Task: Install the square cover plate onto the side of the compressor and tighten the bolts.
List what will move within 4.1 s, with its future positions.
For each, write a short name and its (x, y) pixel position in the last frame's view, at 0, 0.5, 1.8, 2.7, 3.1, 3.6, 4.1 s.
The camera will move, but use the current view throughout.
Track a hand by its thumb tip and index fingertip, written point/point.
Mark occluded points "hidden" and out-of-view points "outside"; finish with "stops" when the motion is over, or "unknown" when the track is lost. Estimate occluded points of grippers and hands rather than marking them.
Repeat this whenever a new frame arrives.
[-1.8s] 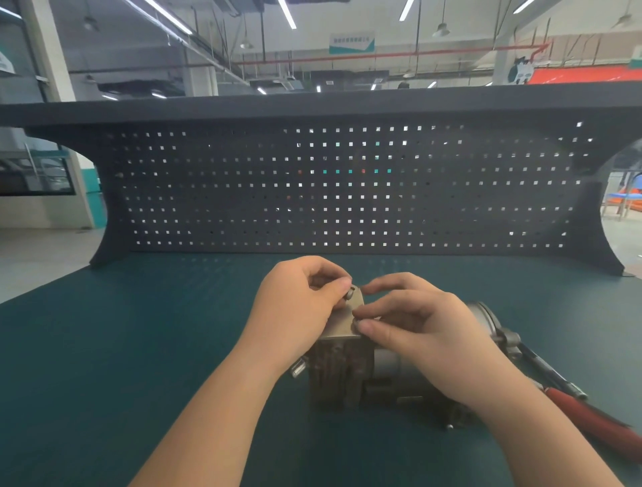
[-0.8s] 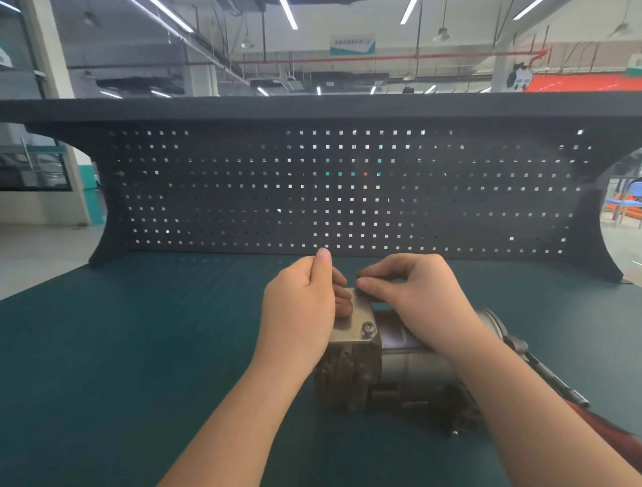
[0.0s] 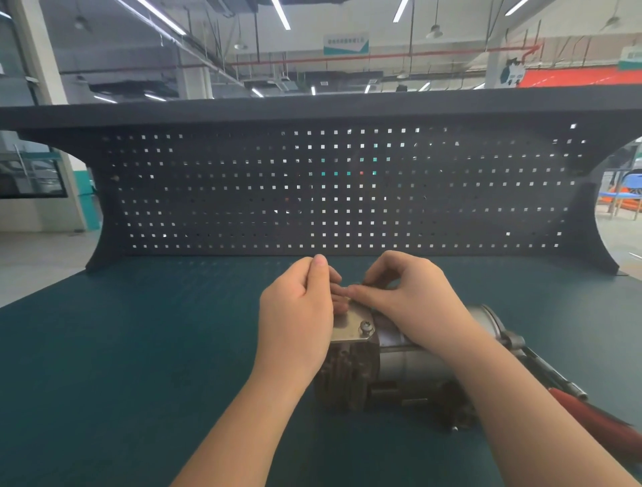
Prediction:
red-handled ratchet wrench: (555, 395) hidden (502, 281) (498, 299) (511, 292) (430, 372) (491, 323)
left hand: (315, 257)/(339, 287) (331, 279)/(363, 291) (382, 301)/(389, 284) (374, 292)/(388, 288) (376, 294)/(388, 289) (386, 305)/(392, 298) (388, 302)/(390, 285)
right hand: (341, 286)/(359, 282) (494, 371)/(521, 380) (421, 272)/(397, 268) (556, 348)/(527, 283) (458, 241)/(426, 266) (395, 282)/(418, 349) (427, 261)/(454, 312)

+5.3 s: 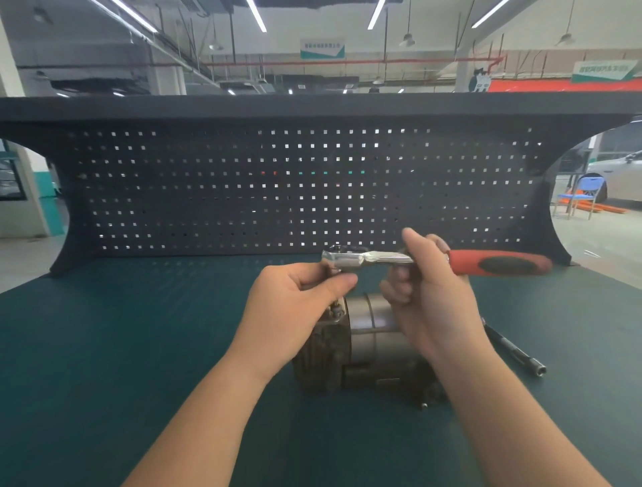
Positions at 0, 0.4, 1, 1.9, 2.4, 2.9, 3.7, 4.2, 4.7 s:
red-handled ratchet wrench: (448, 261) (374, 341) (372, 342) (470, 292) (423, 337) (393, 337) (398, 318) (432, 292) (448, 259)
left hand: (351, 277)/(360, 276) (351, 270)/(360, 289) (342, 286)/(352, 297) (340, 308)/(351, 286) (340, 305)/(354, 294) (353, 280)/(354, 284) (344, 273)/(355, 278) (356, 275)/(352, 273) (348, 271)/(353, 269)
right hand: (404, 227)/(437, 264) (342, 268)/(371, 325) (339, 263)/(357, 318) (432, 240)/(431, 287) (377, 269)/(398, 322) (367, 267)/(388, 326) (349, 262)/(380, 312) (390, 241)/(407, 291) (401, 223)/(421, 259)

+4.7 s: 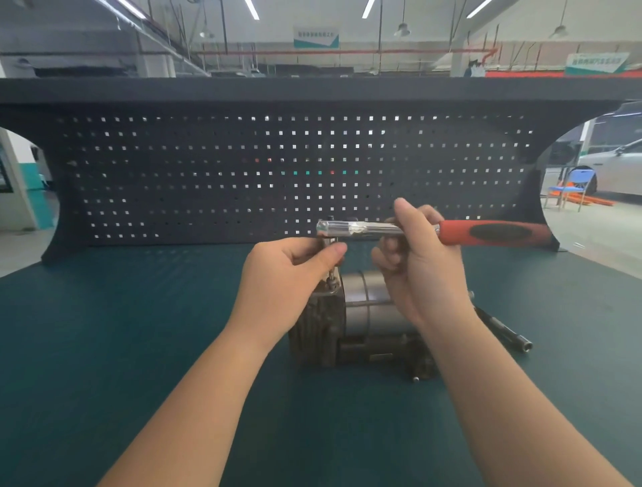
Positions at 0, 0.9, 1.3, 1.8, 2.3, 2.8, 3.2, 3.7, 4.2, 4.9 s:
red-handled ratchet wrench: (440, 232) (374, 304) (444, 243) (436, 255) (440, 238) (448, 242) (448, 245) (451, 246) (450, 250) (444, 248)
left hand: (343, 246)/(348, 244) (340, 253)/(350, 271) (351, 251)/(350, 240) (346, 247)/(352, 251) (351, 262)/(343, 251) (342, 279)/(335, 282) (339, 276)/(332, 279) (342, 279)/(336, 278) (339, 239)/(352, 249) (352, 252)/(331, 257)
right hand: (395, 199)/(415, 232) (343, 239)/(369, 290) (405, 205)/(415, 242) (392, 211)/(385, 250) (394, 210)/(408, 230) (398, 214)/(417, 240) (398, 214)/(418, 243) (401, 217)/(422, 246) (405, 218)/(418, 250) (398, 209)/(400, 245)

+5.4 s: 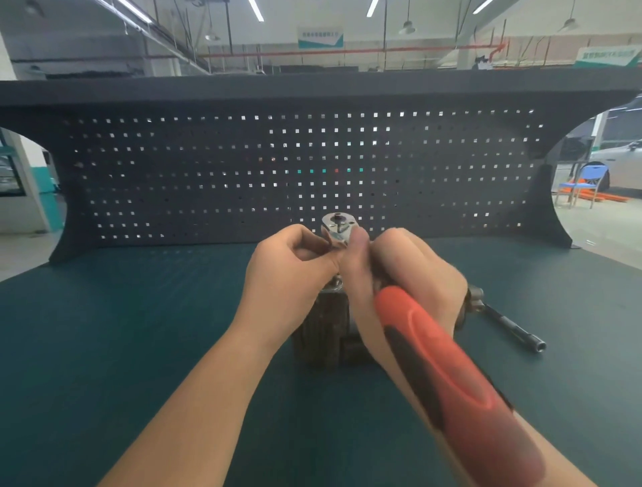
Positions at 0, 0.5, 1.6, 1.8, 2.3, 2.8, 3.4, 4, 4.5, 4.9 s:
red-handled ratchet wrench: (386, 296) (445, 247) (450, 236) (421, 271) (450, 231) (410, 271) (414, 268) (430, 246) (405, 271) (449, 228)
left hand: (355, 247)/(333, 263) (362, 247)/(336, 255) (356, 245)/(344, 249) (356, 246)/(343, 250) (348, 246)/(354, 248) stops
right hand: (360, 226)/(391, 287) (402, 202)/(400, 247) (400, 200)/(410, 228) (380, 212)/(384, 258) (394, 198)/(407, 222) (371, 220)/(388, 259) (377, 216)/(393, 254) (393, 197)/(404, 245) (374, 216)/(391, 257) (410, 191)/(403, 215)

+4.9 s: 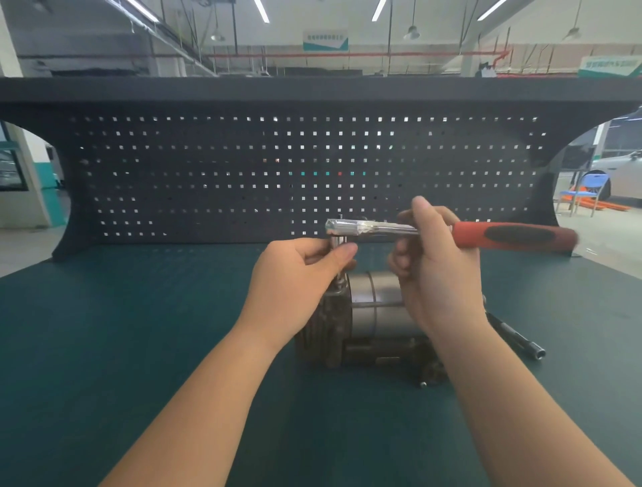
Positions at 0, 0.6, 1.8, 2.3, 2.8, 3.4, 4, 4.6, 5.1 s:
red-handled ratchet wrench: (453, 234) (452, 231) (445, 235) (454, 231) (425, 271) (385, 302) (394, 293) (388, 300) (371, 314)
left hand: (354, 246)/(359, 247) (356, 250)/(358, 256) (358, 251)/(362, 253) (352, 250)/(362, 252) (353, 251)/(358, 258) (344, 258)/(358, 285) (353, 254)/(361, 273) (351, 255)/(363, 283) (352, 254)/(360, 281)
right hand: (416, 197)/(409, 221) (410, 194)/(418, 230) (409, 207)/(408, 224) (415, 203)/(402, 226) (383, 218)/(385, 252) (349, 241)/(374, 285) (361, 231)/(383, 282) (357, 231)/(389, 287) (349, 240)/(385, 302)

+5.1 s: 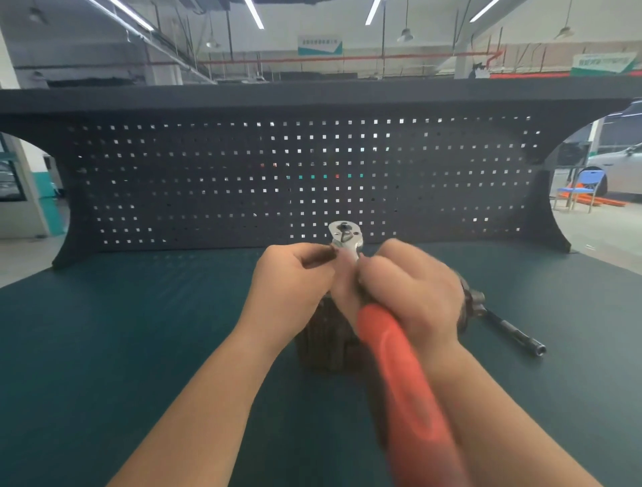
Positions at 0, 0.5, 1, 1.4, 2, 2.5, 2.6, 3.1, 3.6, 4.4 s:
red-handled ratchet wrench: (371, 314) (428, 253) (454, 240) (448, 235) (449, 245) (409, 269) (449, 236) (405, 282) (372, 311) (430, 264)
left hand: (350, 255)/(359, 282) (362, 258)/(363, 258) (360, 255)/(366, 254) (361, 253)/(363, 255) (350, 251)/(361, 256) (349, 250)/(362, 262) (350, 250)/(360, 254) (351, 251)/(363, 272) (347, 265)/(359, 285) (355, 252)/(362, 259)
right hand: (348, 241)/(383, 301) (389, 206)/(395, 250) (411, 204)/(428, 238) (407, 203)/(416, 234) (407, 207)/(413, 246) (368, 218)/(391, 263) (407, 202)/(418, 233) (361, 230)/(388, 278) (346, 236)/(373, 296) (393, 215)/(402, 257)

